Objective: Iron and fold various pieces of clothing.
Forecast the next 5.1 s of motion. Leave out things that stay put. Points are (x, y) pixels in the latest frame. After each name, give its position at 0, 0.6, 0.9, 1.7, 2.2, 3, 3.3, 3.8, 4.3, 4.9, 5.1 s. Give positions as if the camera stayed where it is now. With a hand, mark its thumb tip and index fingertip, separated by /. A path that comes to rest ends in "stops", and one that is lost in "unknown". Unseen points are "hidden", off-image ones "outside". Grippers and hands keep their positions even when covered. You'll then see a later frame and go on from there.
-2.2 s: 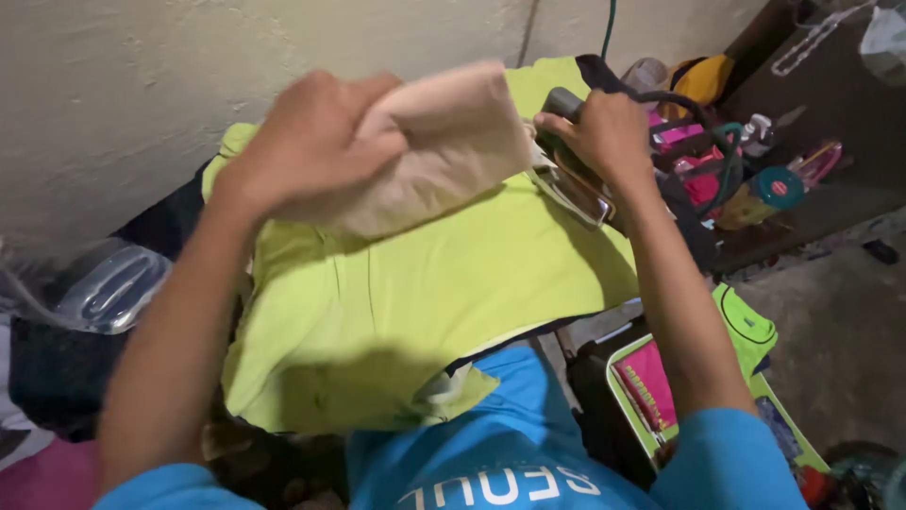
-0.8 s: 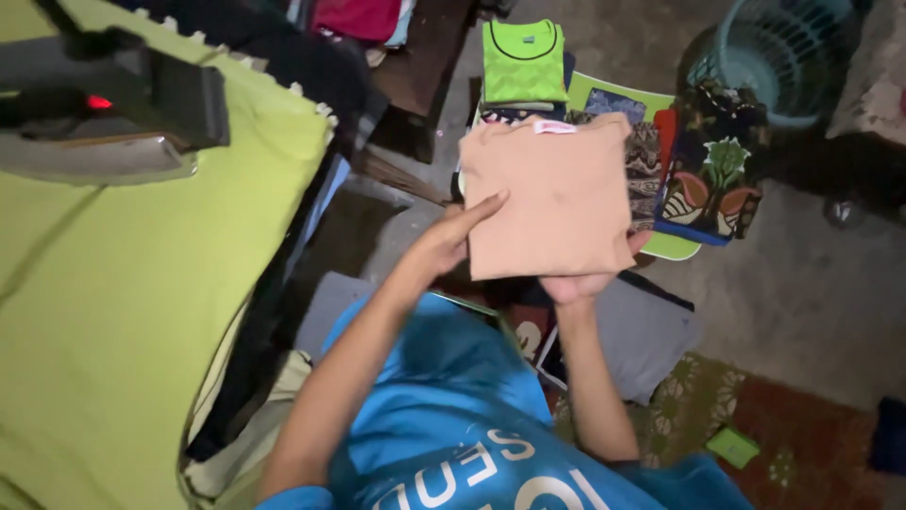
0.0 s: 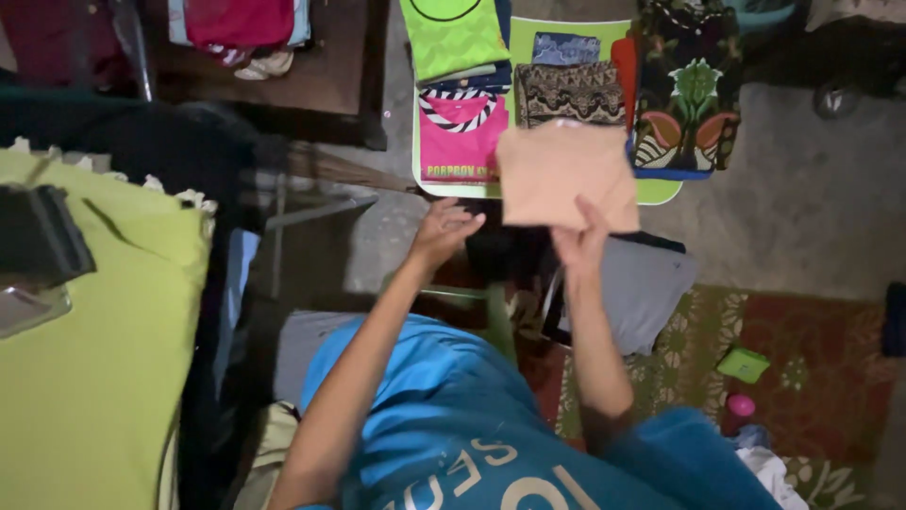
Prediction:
folded peach shirt: (566, 176) (557, 160) (542, 162) (475, 182) stops
clothes iron: (35, 262) (35, 262) (35, 262) (35, 262) (35, 262) outside outside outside outside outside outside
lime green top with white lace: (92, 368) (92, 368) (92, 368) (92, 368) (92, 368) outside outside outside outside outside outside
left hand: (479, 221)/(456, 199) (450, 249)/(431, 233) (450, 254)/(431, 234) (393, 260)/(378, 237) outside outside outside outside outside outside outside
right hand: (583, 200)/(577, 185) (567, 190)/(565, 180) (554, 187)/(596, 194) (406, 208)/(421, 162) outside outside outside outside outside outside outside

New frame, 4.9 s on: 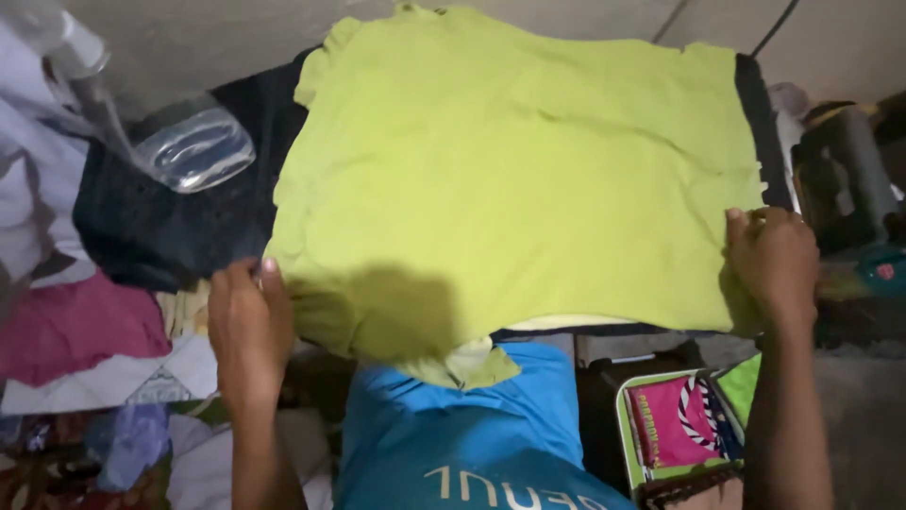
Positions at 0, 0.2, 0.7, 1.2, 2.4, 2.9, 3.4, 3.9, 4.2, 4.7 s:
lime green top with white lace: (510, 191) (508, 206) (498, 215) (496, 212) (484, 199) (480, 192) (494, 202) stops
left hand: (271, 265)/(255, 265) (282, 188)/(270, 176) (305, 97)/(281, 121) (258, 96)/(243, 72) (224, 329)/(226, 330) (266, 359)/(274, 345) (328, 412)/(319, 373) (349, 372)/(338, 371) (308, 380)/(308, 381) (306, 359)/(297, 352)
right hand: (732, 217)/(755, 230) (752, 218)/(769, 226) (731, 152)/(745, 153) (699, 119)/(715, 111) (757, 318)/(764, 333) (730, 344)/(735, 330) (740, 350)/(731, 331) (753, 326)/(755, 309) (770, 318)/(777, 315) (788, 294)/(779, 290)

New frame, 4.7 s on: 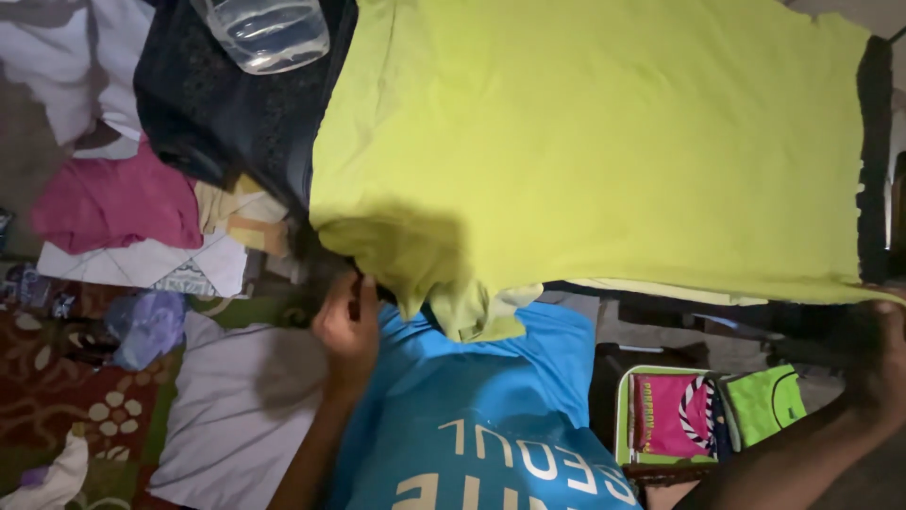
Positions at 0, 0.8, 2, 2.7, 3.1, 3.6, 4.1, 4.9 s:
lime green top with white lace: (587, 149) (604, 149) (623, 98) (614, 106) (616, 105) (617, 115) (601, 86) (617, 85)
left hand: (370, 281)/(360, 273) (328, 274)/(325, 262) (404, 96)/(377, 68) (324, 80)/(310, 60) (344, 155)/(317, 106) (456, 155)/(445, 88) (443, 101)/(425, 47) (426, 75)/(422, 67)
right hand: (877, 308)/(867, 303) (902, 324)/(900, 330) (858, 196)/(885, 177) (892, 197)/outside (859, 199)/(897, 175) outside (815, 41)/(821, 23) (756, 91)/(748, 89)

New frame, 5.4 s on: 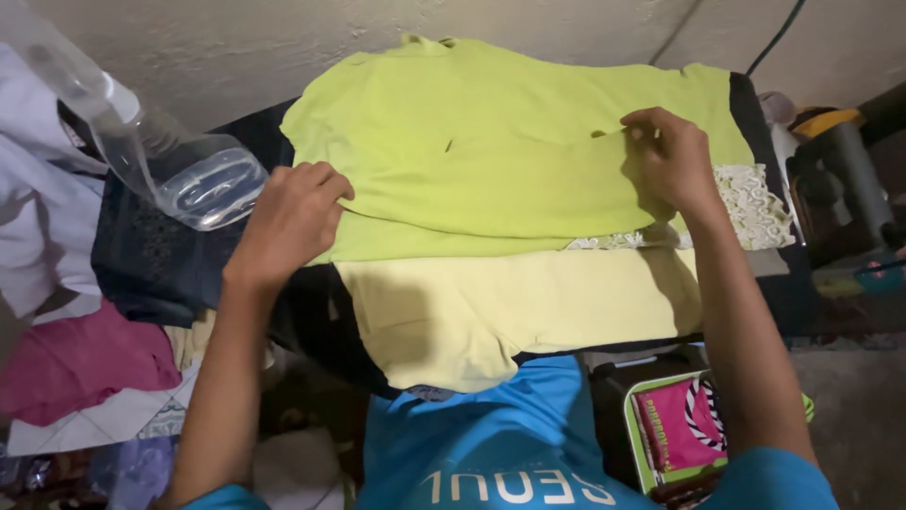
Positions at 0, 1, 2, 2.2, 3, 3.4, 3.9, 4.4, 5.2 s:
lime green top with white lace: (517, 163) (526, 184) (531, 183) (526, 182) (509, 211) (513, 206) (517, 203) (520, 203) (518, 195)
left hand: (336, 203)/(347, 197) (361, 73)/(323, 84) (367, 47)/(344, 56) (333, 8)/(328, 7) (426, 78)/(390, 54) (399, 51)/(371, 45) (414, 22)/(394, 35) (431, 148)/(376, 122) (352, 146)/(302, 111)
right hand: (635, 132)/(629, 120) (699, 92)/(696, 77) (710, 101)/(720, 82) (759, 104)/(773, 93) (726, 209)/(731, 183) (743, 192)/(742, 179) (753, 195)/(744, 182) (738, 213)/(737, 200) (692, 184)/(706, 159)

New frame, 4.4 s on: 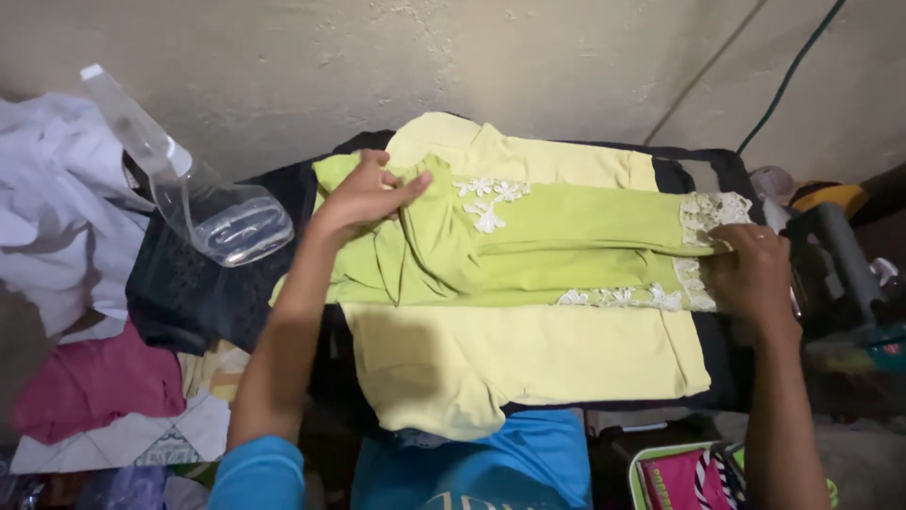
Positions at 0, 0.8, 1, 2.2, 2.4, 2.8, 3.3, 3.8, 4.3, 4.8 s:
clothes iron: (828, 266) (828, 266) (828, 266) (706, 206) (673, 190) (414, 212) (372, 182) (512, 208) (588, 225) (645, 205)
lime green top with white lace: (517, 241) (511, 234) (521, 236) (507, 232) (497, 229) (487, 266) (477, 254) (496, 229) stops
left hand: (430, 181)/(384, 159) (362, 178)/(321, 148) (334, 174)/(329, 149) (367, 219)/(341, 256) (349, 225)/(338, 234) (342, 240)/(331, 250) (336, 244)/(326, 253) (391, 201)/(374, 182) (456, 217)/(435, 160) (461, 214)/(440, 160)
right hand: (713, 252)/(712, 240) (667, 224)/(680, 202) (650, 232)/(667, 196) unknown

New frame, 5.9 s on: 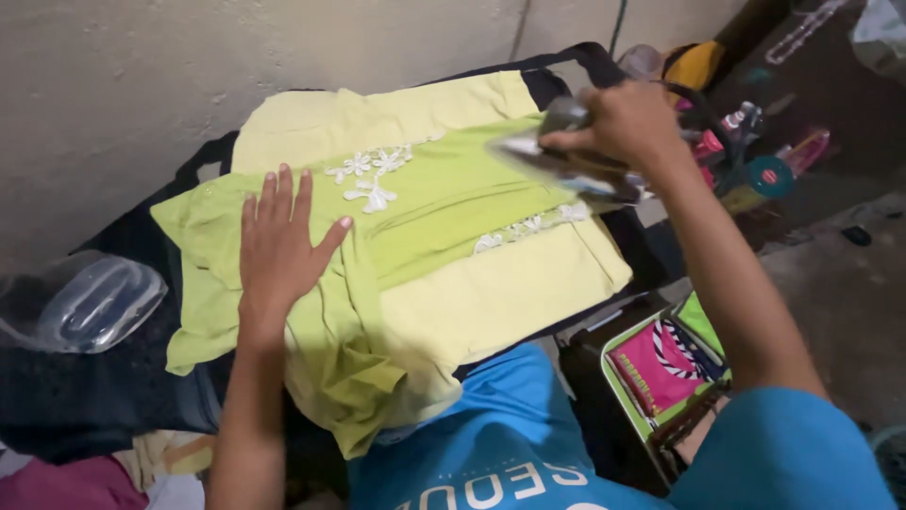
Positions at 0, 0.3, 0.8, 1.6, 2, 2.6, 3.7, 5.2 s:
clothes iron: (569, 156) (636, 145) (477, 218) (417, 262) (434, 269) (506, 177) (699, 134) (574, 190)
lime green top with white lace: (403, 215) (403, 215) (403, 215) (403, 215) (403, 215) (403, 215) (403, 215) (370, 238)
left hand: (348, 223)/(304, 171) (344, 223)/(298, 173) (336, 221)/(291, 174) (334, 222)/(289, 173) (332, 220)/(289, 173) (446, 187)/(402, 141) (457, 217)/(454, 169) (305, 402)/(277, 356)
right hand: (545, 146)/(589, 117) (624, 117)/(672, 107) (467, 205)/(506, 171) (421, 254)/(460, 215) (438, 267)/(479, 224) (486, 163)/(535, 140) (682, 101)/(729, 112) (348, 410)/(328, 395)

